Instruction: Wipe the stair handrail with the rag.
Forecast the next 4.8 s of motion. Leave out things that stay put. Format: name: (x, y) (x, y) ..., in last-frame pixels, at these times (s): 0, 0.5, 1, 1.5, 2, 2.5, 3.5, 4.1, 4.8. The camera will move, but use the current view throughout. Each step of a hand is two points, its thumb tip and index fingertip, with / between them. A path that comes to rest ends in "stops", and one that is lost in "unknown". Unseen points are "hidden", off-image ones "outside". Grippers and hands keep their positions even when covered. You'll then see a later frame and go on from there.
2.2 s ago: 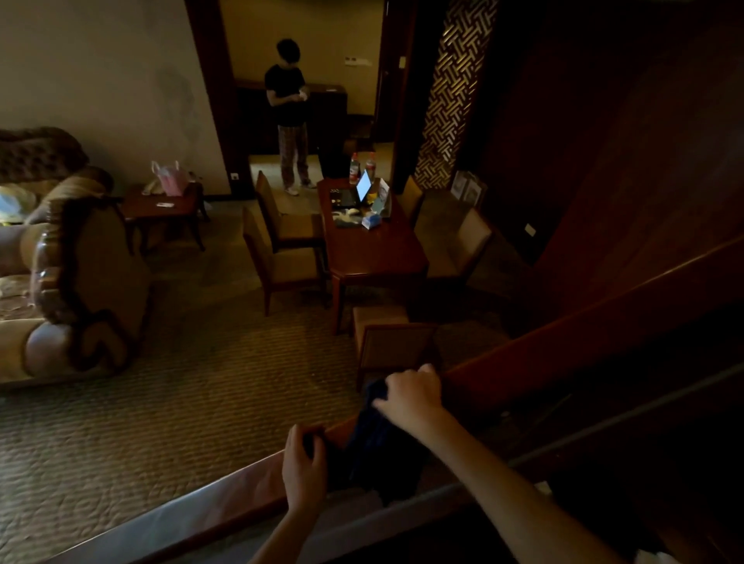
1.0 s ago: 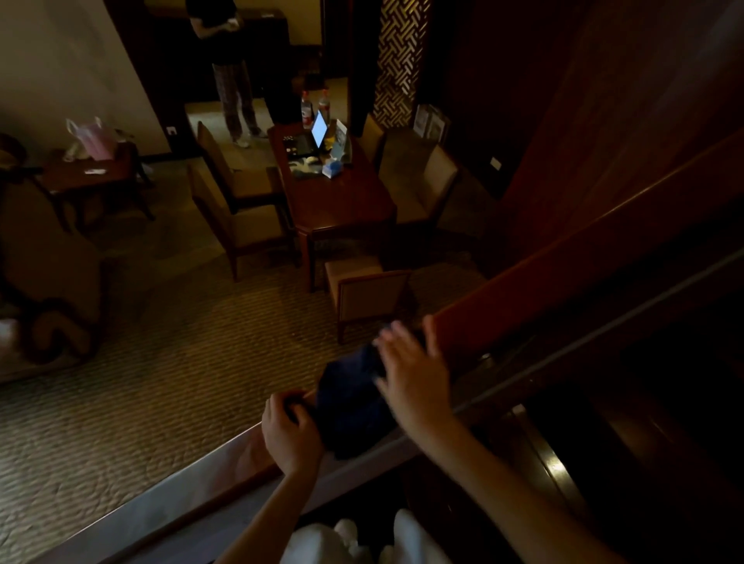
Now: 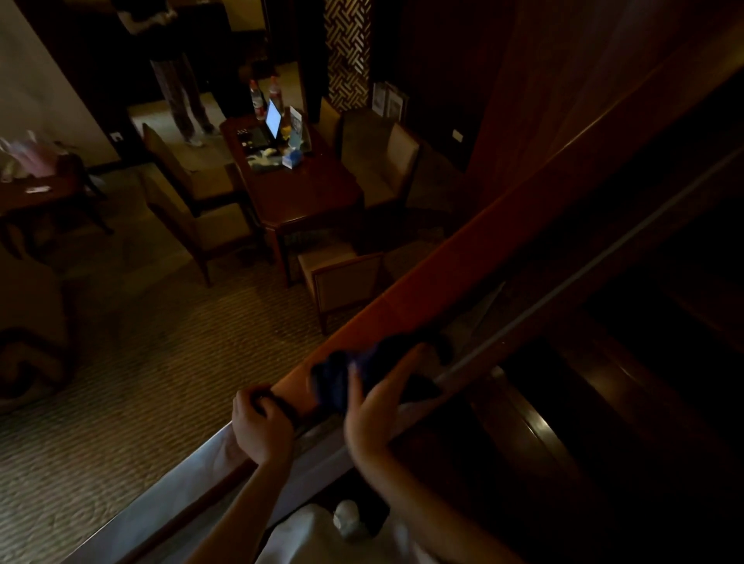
dark blue rag: (366, 372) (438, 284) (450, 282) (448, 286) (460, 280) (442, 293) (464, 135) (498, 213) (488, 225)
left hand: (261, 398)/(266, 390) (261, 400)/(266, 390) (266, 400)/(270, 385) (378, 327)/(387, 300) (399, 316)/(407, 286) (403, 319)/(407, 289) (401, 318)/(405, 284) (401, 322)/(406, 287) (401, 323)/(408, 310)
right hand: (356, 354)/(419, 342) (480, 245)/(543, 233) (495, 232)/(561, 218) (503, 232)/(570, 227) (512, 224)/(577, 221) (468, 264)/(490, 224) (462, 133)/(456, 98) (425, 229)/(456, 220) (407, 224)/(440, 243)

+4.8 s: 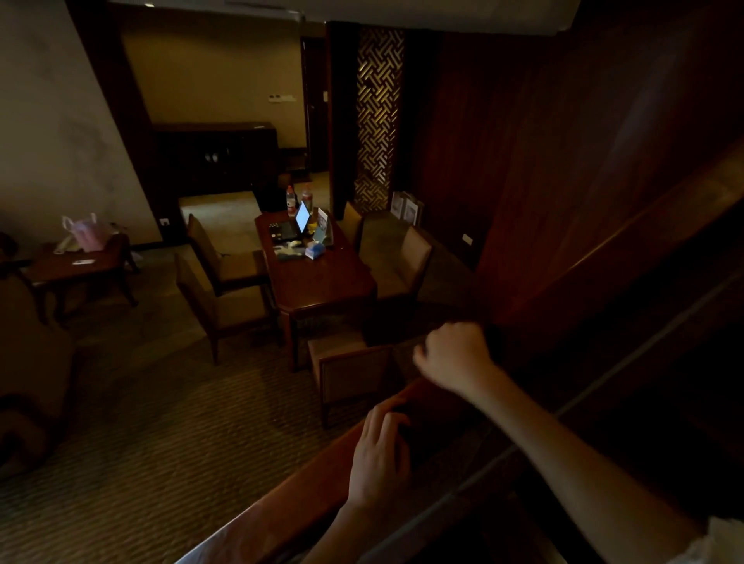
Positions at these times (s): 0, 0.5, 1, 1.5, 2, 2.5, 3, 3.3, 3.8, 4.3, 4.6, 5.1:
dark blue rag: (488, 344) (498, 341) (536, 285) (580, 248) (640, 267) (655, 296) (689, 281) (602, 276) (560, 258) (716, 203) (552, 284) (570, 291)
left hand: (402, 437)/(410, 423) (401, 438)/(409, 421) (401, 434)/(411, 424) (402, 429)/(414, 419) (482, 328)/(483, 322) (476, 331)/(483, 352) (466, 336)/(480, 351) (465, 339)/(476, 354) (463, 346)/(473, 360) (466, 343)/(477, 358) stops
right hand: (412, 336)/(443, 356) (423, 328)/(443, 351) (482, 285)/(500, 315) (556, 274)/(566, 268) (611, 278)/(664, 275) (610, 278)/(667, 286) (613, 261)/(686, 264) (537, 302)/(601, 274) (555, 302)/(557, 270) (604, 197)/(640, 219) (481, 291)/(511, 307) (500, 283)/(513, 305)

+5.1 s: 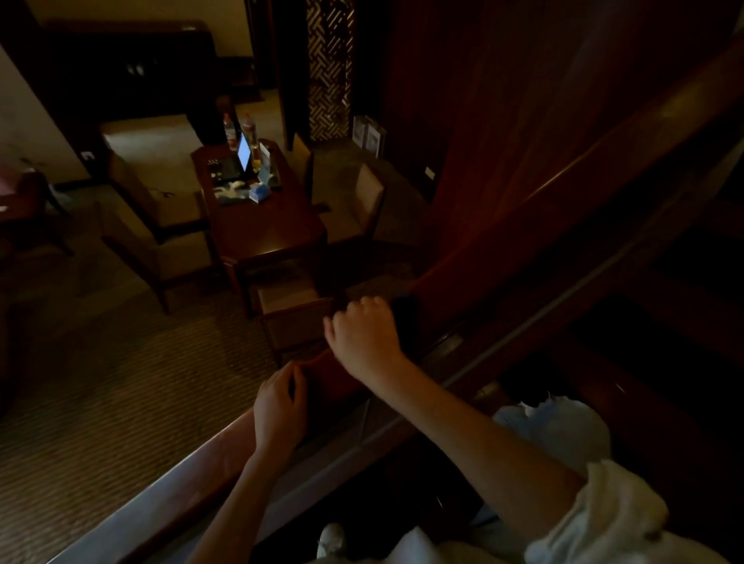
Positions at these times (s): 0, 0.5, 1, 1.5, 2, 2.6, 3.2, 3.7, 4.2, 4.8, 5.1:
dark blue rag: (402, 316) (452, 267) (472, 350) (467, 338) (511, 309) (576, 249) (643, 198) (640, 187) (515, 199) (541, 214) (576, 188)
left hand: (299, 369)/(311, 381) (353, 326)/(363, 340) (392, 293)/(403, 294) (388, 300)/(398, 290) (390, 298)/(400, 293) (470, 236)/(475, 256) (469, 240)/(474, 262) (468, 240)/(471, 262) stops
right hand: (330, 312)/(347, 330) (421, 314)/(444, 287) (409, 345)/(455, 346) (422, 321)/(476, 325) (456, 291)/(522, 293) (551, 224)/(605, 231) (614, 173)/(672, 181) (573, 171)/(671, 164) (523, 230)/(525, 204) (479, 176)/(516, 205) (472, 175)/(505, 205)

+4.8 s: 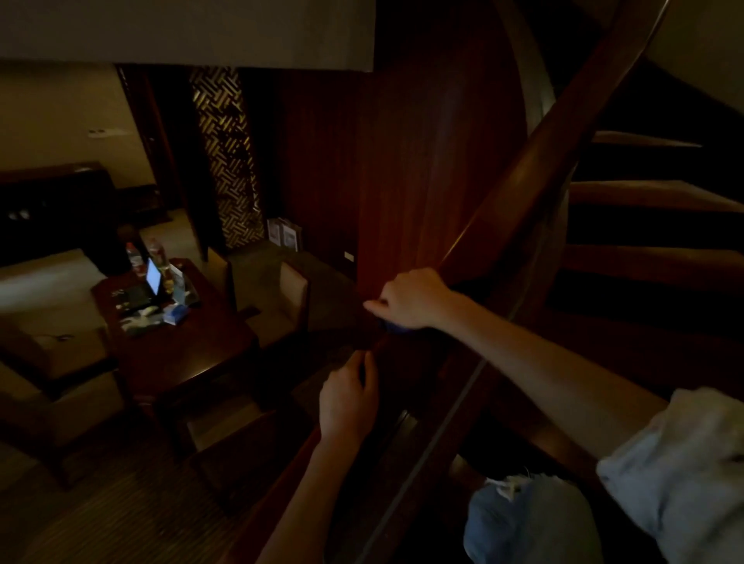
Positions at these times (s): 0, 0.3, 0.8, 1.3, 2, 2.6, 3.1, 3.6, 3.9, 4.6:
dark blue rag: (424, 314) (444, 289) (429, 314) (445, 295) (416, 293) (448, 228) (494, 229) (540, 236) (583, 149) (570, 161)
left hand: (369, 352)/(378, 366) (368, 352)/(377, 365) (362, 359)/(373, 367) (357, 366)/(372, 372) (369, 334)/(379, 331) (422, 271)/(437, 270) (421, 263)/(429, 266) (492, 197)/(492, 175) (495, 201)/(494, 175) (491, 208)/(494, 177)
right hand: (363, 294)/(402, 310) (357, 293)/(393, 313) (343, 322)/(380, 343) (373, 298)/(402, 313) (399, 308)/(405, 309) (452, 240)/(451, 226) (433, 228)/(438, 240) (524, 237)/(533, 229) (579, 127)/(595, 137) (550, 150)/(586, 148)

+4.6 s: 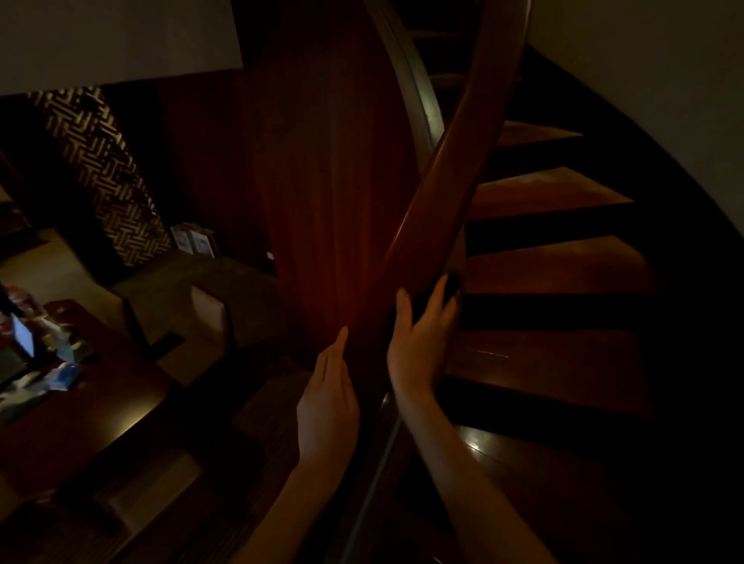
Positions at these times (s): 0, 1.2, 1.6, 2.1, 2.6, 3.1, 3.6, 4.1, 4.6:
dark blue rag: (430, 294) (425, 290) (399, 288) (436, 235) (420, 223) (423, 195) (445, 220) (476, 190) (495, 146)
left hand: (347, 369)/(344, 327) (344, 371)/(338, 339) (332, 376)/(335, 366) (324, 381)/(333, 380) (322, 374)/(335, 368) (354, 320)/(356, 295) (390, 230)/(393, 259) (384, 240)/(396, 267) (386, 241)/(402, 259)
right hand: (405, 287)/(447, 271) (320, 306)/(350, 318) (301, 309)/(344, 321) (350, 235)/(385, 261) (381, 219)/(393, 234) (419, 208)/(418, 193) (445, 244)/(470, 224) (461, 184)/(482, 182) (465, 148)/(505, 129)

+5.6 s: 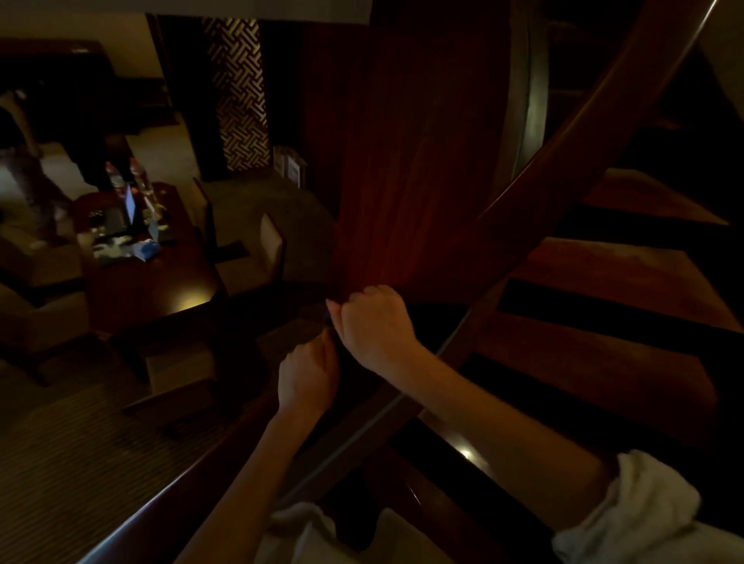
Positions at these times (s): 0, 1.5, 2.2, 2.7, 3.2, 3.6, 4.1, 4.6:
dark blue rag: (421, 321) (466, 217) (506, 255) (537, 240) (581, 200) (538, 250) (573, 222) (597, 161)
left hand: (327, 328)/(336, 359) (327, 336)/(337, 362) (437, 235)/(438, 281) (435, 235)/(434, 281) (430, 237)/(436, 276) (436, 236)/(435, 282) (472, 198)/(474, 245) (448, 215)/(450, 251)
right hand: (323, 300)/(356, 332) (448, 232)/(451, 222) (471, 301)/(505, 289) (522, 236)/(551, 239) (576, 191)/(596, 199) (520, 244)/(548, 247) (547, 218)/(572, 223) (580, 155)/(596, 149)

